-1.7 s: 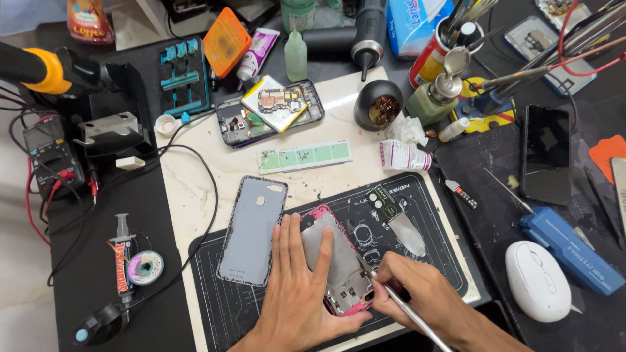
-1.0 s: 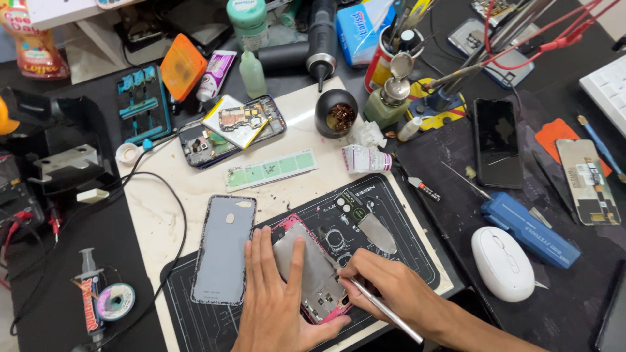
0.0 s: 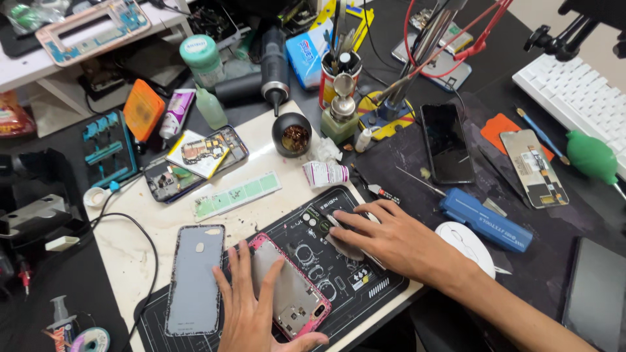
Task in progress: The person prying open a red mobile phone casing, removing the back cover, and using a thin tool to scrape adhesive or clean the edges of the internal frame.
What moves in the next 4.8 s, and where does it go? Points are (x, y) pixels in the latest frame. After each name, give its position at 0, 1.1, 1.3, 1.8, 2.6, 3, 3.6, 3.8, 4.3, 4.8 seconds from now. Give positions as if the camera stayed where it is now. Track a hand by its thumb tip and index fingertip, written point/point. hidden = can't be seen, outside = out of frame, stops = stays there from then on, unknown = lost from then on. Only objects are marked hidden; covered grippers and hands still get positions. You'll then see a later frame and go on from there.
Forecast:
silver craft knife with dark blade: (360, 248) (363, 233) (362, 202) (387, 180) (395, 133) (393, 60) hidden hidden hidden hidden
left hand: (324, 336)/(274, 255) (329, 81)/(317, 63) (346, 66)/(330, 49) (315, 48)/(328, 33) (326, 63)/(333, 54) (343, 48)/(338, 45) (327, 50)/(330, 38) (322, 55)/(319, 37) (342, 60)/(330, 44) (329, 57)/(321, 23)
right hand: (369, 247)/(333, 228) (351, 222)/(361, 216) (356, 208)/(364, 195) (383, 186)/(390, 171) (396, 136)/(405, 120) (392, 69)/(402, 50) (362, 48)/(358, 36) (377, 60)/(369, 46) (377, 160)/(374, 142) (425, 135)/(416, 119)

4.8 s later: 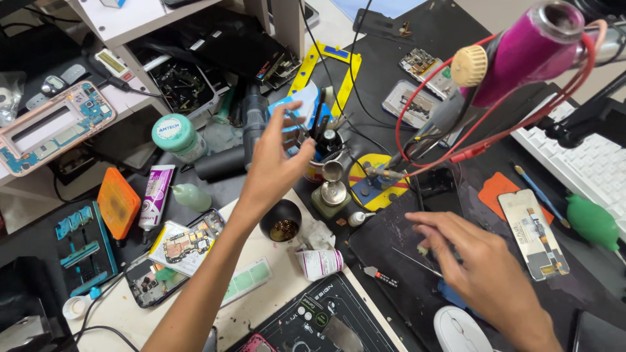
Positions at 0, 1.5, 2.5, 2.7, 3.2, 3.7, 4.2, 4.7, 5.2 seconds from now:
pink-red phone frame with metal plate: (258, 346) (258, 346) (258, 346) (258, 346) (258, 346) (258, 346) (258, 346) outside outside
silver craft knife with flat shiny blade: hidden hidden hidden hidden (339, 140) (317, 163) (342, 206) (395, 335) outside
crumpled white and purple glue tube: (320, 263) (305, 287) stops
left hand: (312, 140)/(300, 101) (316, 326)/(311, 291) outside/(294, 329) outside/(287, 328) (289, 350)/(281, 336) outside/(245, 351) outside outside outside
right hand: (425, 236)/(415, 214) (388, 275)/(392, 249) (334, 108)/(346, 102) (339, 116)/(345, 108) (341, 127)/(329, 112) (307, 167)/(319, 154) (335, 222)/(322, 200) outside/(349, 336) outside

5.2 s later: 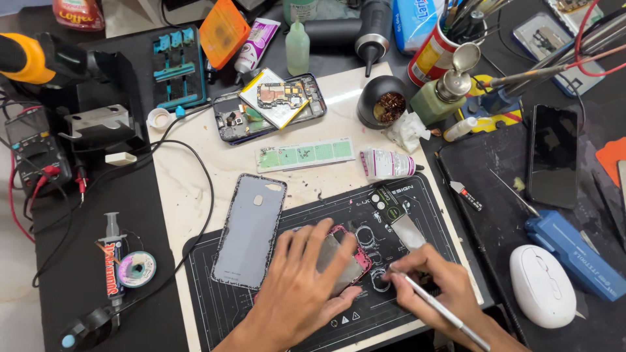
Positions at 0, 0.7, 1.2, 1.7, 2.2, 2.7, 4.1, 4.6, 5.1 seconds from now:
pink-red phone frame with metal plate: (328, 271) (320, 275) (316, 274) stops
silver craft knife with flat shiny blade: (437, 306) (417, 304) (417, 304) (415, 306) stops
left hand: (356, 295)/(349, 239) (350, 281)/(318, 220) stops
right hand: (396, 280)/(399, 269) (381, 285)/(389, 275) (383, 286)/(388, 275) (379, 287)/(387, 275) (380, 286)/(386, 274) (379, 288)/(386, 278) (381, 289)/(380, 272) stops

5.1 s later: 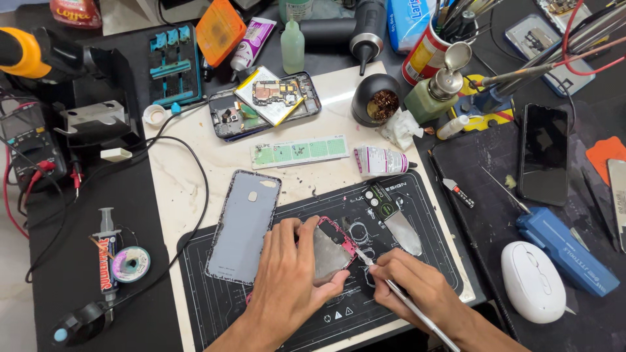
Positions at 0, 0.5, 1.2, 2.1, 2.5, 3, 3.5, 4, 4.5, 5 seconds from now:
silver craft knife with flat shiny blade: (408, 303) (405, 303) (406, 304) (404, 301) (398, 298) (399, 297) (399, 298) (396, 294) (399, 297) (398, 300)

